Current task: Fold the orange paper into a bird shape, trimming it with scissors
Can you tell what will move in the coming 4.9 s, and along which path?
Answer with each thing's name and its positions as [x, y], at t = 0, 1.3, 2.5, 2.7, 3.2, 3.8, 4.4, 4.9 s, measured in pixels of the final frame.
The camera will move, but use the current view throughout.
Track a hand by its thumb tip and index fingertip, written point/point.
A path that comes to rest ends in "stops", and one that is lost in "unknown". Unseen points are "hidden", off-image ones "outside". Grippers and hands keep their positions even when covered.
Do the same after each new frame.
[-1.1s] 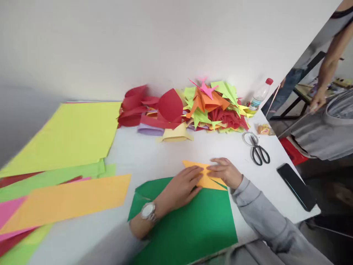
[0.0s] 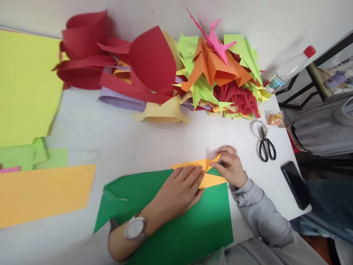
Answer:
right hand: [210, 162]/[215, 167] [211, 157]/[211, 156] [211, 159]/[210, 160] stops

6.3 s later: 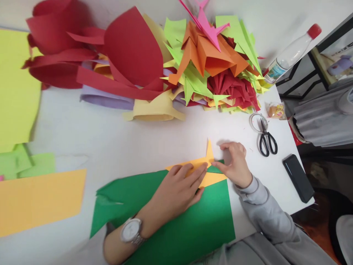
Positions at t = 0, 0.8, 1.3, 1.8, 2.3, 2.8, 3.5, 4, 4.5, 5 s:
left hand: [202, 185]/[208, 172] [206, 184]/[208, 170] [203, 185]/[207, 173] [204, 186]/[208, 174] [204, 186]/[208, 173] [205, 187]/[207, 172] [205, 186]/[209, 173] [198, 182]/[204, 170] [198, 180]/[202, 166] [200, 187]/[200, 181]
right hand: [216, 158]/[220, 149] [213, 160]/[216, 149] [218, 157]/[217, 149] [212, 153]/[214, 147] [208, 158]/[207, 146] [208, 158]/[208, 141] [209, 156]/[208, 140] [217, 170]/[218, 158] [217, 176]/[222, 173] [217, 177]/[219, 167]

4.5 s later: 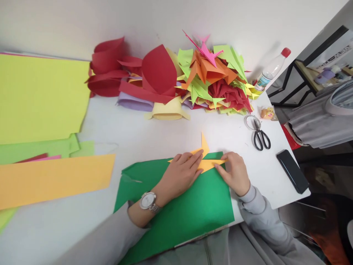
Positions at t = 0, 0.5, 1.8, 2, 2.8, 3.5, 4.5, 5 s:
left hand: [200, 168]/[203, 157] [201, 172]/[202, 169] [193, 175]/[201, 168] [189, 173]/[202, 167] [193, 175]/[204, 169] [199, 181]/[205, 170] [205, 178]/[206, 167] [205, 180]/[207, 167]
right hand: [216, 163]/[220, 161] [215, 163]/[217, 154] [207, 178]/[201, 174] [207, 178]/[201, 174] [208, 182]/[202, 179] [206, 182]/[201, 178] [207, 182]/[202, 177] [202, 180]/[199, 180]

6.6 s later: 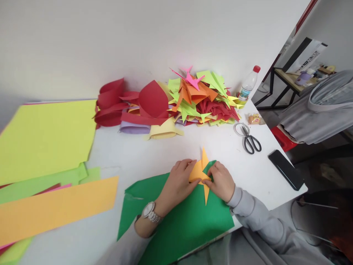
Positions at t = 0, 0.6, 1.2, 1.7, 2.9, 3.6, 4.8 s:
folded orange paper bird: [199, 173] [186, 179] [188, 176] [188, 178] [195, 183] [194, 186] [195, 183]
left hand: [197, 177]/[199, 162] [193, 170]/[189, 173] [194, 168]/[192, 166] [196, 169]/[192, 166] [201, 175]/[200, 172] [200, 172]/[196, 180] [203, 177]/[200, 168]
right hand: [203, 181]/[209, 177] [191, 174]/[195, 175] [194, 167]/[201, 174] [192, 169]/[201, 174] [194, 168]/[201, 176] [193, 166]/[203, 176] [193, 164]/[203, 173]

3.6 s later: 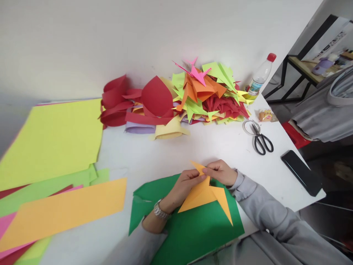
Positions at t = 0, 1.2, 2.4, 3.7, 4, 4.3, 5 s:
folded orange paper bird: [202, 191] [204, 188] [196, 180] [194, 179] [198, 189] [202, 190] [200, 188]
left hand: [209, 177]/[205, 183] [212, 182]/[208, 171] [203, 171]/[196, 167] [190, 163]/[186, 176] [201, 171]/[194, 184] [208, 178]/[203, 184] [206, 176]/[197, 185]

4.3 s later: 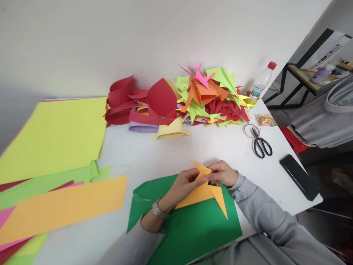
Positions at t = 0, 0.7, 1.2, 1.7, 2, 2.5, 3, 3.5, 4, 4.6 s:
folded orange paper bird: [202, 190] [200, 188] [200, 183] [197, 186] [197, 183] [194, 179] [194, 179] [194, 181] [196, 183] [199, 172]
left hand: [208, 178]/[203, 185] [207, 176]/[197, 185] [204, 175]/[202, 177] [207, 178]/[200, 180] [204, 173]/[196, 175] [203, 170]/[196, 171] [204, 170]/[197, 169] [203, 172]/[197, 175] [200, 169]/[198, 177] [205, 176]/[203, 172]
right hand: [202, 178]/[208, 181] [201, 181]/[210, 182] [204, 173]/[209, 176] [200, 184]/[211, 184] [202, 177]/[215, 180] [202, 178]/[208, 182] [202, 177]/[208, 181] [203, 176]/[210, 181] [205, 173]/[213, 180] [206, 170]/[209, 174]

